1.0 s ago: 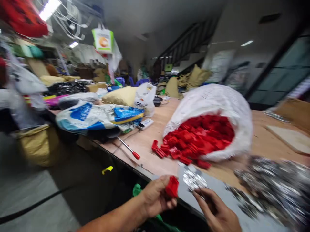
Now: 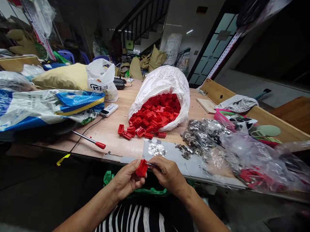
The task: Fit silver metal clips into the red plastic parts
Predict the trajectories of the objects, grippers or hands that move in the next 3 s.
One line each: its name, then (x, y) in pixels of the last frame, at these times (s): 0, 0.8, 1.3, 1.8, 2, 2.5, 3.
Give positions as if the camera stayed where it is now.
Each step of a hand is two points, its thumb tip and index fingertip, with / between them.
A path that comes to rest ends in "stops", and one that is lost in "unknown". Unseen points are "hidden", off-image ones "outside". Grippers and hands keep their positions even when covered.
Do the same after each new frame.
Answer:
red plastic part: (142, 169) (145, 171) (144, 169) (147, 175) (149, 171) (150, 171) (148, 174)
small yellow-handled screwdriver: (153, 165) (155, 168) (157, 161) (158, 166) (162, 166) (161, 169) (161, 169)
left hand: (141, 160)/(144, 164) (143, 160)/(146, 162) (144, 160)/(145, 160) (147, 164)/(150, 168) (152, 176)/(152, 163) (152, 176)/(154, 167) (149, 180)/(152, 170)
right hand: (153, 166)/(146, 165) (152, 167)/(148, 169) (150, 162)/(153, 164) (152, 170)/(156, 169) (155, 168)/(158, 168) (155, 170)/(155, 167) (154, 173)/(155, 168)

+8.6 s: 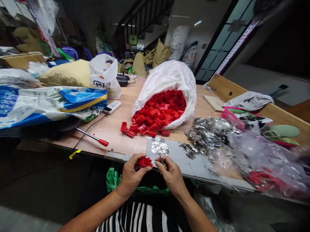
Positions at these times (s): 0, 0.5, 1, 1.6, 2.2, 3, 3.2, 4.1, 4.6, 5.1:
red plastic part: (145, 162) (148, 157) (150, 148) (151, 151) (151, 154) (152, 161) (151, 161) (148, 154) (145, 156) (147, 157)
small yellow-handled screwdriver: (163, 163) (164, 159) (169, 158) (166, 157) (166, 157) (164, 159) (164, 159) (166, 157) (162, 161) (156, 163)
left hand: (150, 167)/(146, 156) (151, 160)/(149, 152) (150, 150)/(157, 145) (151, 157)/(158, 153) (153, 158)/(153, 150) (154, 165)/(154, 157) (154, 166)/(153, 158) (145, 151)/(145, 151) (148, 160)/(147, 152) (148, 162)/(152, 153)
right hand: (157, 161)/(156, 163) (159, 157)/(158, 157) (163, 156)/(162, 157) (159, 154)/(159, 155) (160, 155)/(160, 155) (158, 158)/(158, 158) (157, 158)/(158, 158) (163, 156)/(160, 158) (160, 163)/(155, 158) (158, 165)/(154, 163)

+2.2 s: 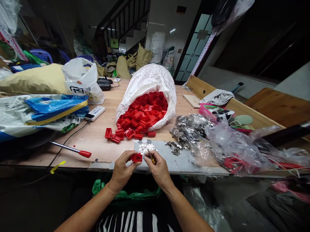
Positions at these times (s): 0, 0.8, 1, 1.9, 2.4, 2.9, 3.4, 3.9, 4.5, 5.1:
red plastic part: (137, 158) (137, 165) (137, 165) (134, 158) (132, 160) (134, 161) (135, 161) (135, 162) (134, 169) (134, 171)
small yellow-handled screwdriver: (152, 158) (149, 160) (149, 160) (151, 159) (148, 163) (143, 166) (141, 165) (140, 165) (141, 168) (142, 169)
left hand: (139, 161)/(138, 154) (140, 169)/(139, 160) (140, 170)/(138, 161) (131, 156)/(130, 156) (135, 165)/(133, 156) (135, 166)/(139, 156) (136, 166)/(139, 155) (136, 166)/(139, 157) (131, 163)/(132, 164) (131, 164)/(134, 165)
right hand: (145, 157)/(146, 157) (143, 160)/(144, 161) (142, 161)/(143, 160) (148, 158)/(146, 160) (146, 165)/(141, 161) (145, 167)/(141, 166) (144, 167)/(141, 167) (143, 167)/(139, 166) (141, 172)/(135, 161) (141, 174)/(135, 167)

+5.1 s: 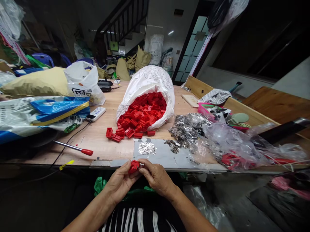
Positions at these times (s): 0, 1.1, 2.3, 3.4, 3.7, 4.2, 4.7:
red plastic part: (151, 133) (151, 133) (131, 167) stops
left hand: (132, 161)/(134, 161) (134, 187)/(137, 182) (134, 170)/(129, 164) stops
right hand: (140, 169)/(135, 163) (154, 135)/(153, 132) (175, 151)/(174, 150) (169, 153)/(166, 152) (174, 151)/(171, 150) (169, 153)/(169, 152) (171, 157)/(169, 155)

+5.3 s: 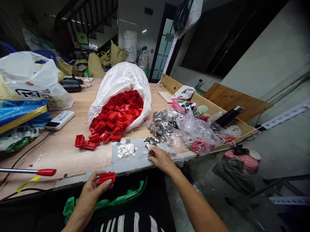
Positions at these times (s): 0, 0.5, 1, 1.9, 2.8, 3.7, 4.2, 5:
red plastic part: (107, 178) (109, 175) (112, 174) (112, 177) (114, 183) (108, 172) (111, 173) (111, 170)
silver metal clip: (148, 157) (147, 152) (121, 170) (121, 172) hidden hidden hidden hidden
left hand: (112, 179)/(107, 173) (112, 178)/(109, 169) (114, 178)/(113, 168) (113, 180)/(114, 170) (116, 188)/(117, 176) (111, 175)/(110, 163) (114, 177)/(112, 165) (113, 174)/(112, 162)
right hand: (150, 157)/(149, 155) (149, 152)/(148, 152) (124, 170)/(122, 170) (122, 169)/(120, 168) (119, 182)/(121, 175) (128, 159)/(126, 160) (117, 170)/(119, 168) (122, 168)/(122, 169)

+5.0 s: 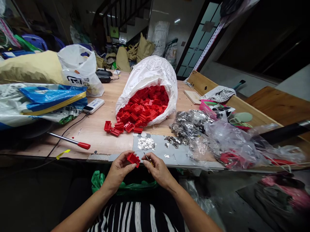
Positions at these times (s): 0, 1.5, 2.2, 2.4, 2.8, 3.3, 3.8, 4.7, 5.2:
small yellow-handled screwdriver: (148, 159) (148, 158) (145, 163) (144, 164) (145, 164) (148, 159) (146, 159) (141, 158) (144, 164)
right hand: (144, 160)/(143, 161) (142, 160)/(145, 160) (142, 166)/(137, 166) (142, 167)/(138, 167) (142, 168)/(139, 166) (141, 163)/(145, 162) (145, 160)/(142, 158) (144, 161)/(139, 160) (146, 165)/(140, 157)

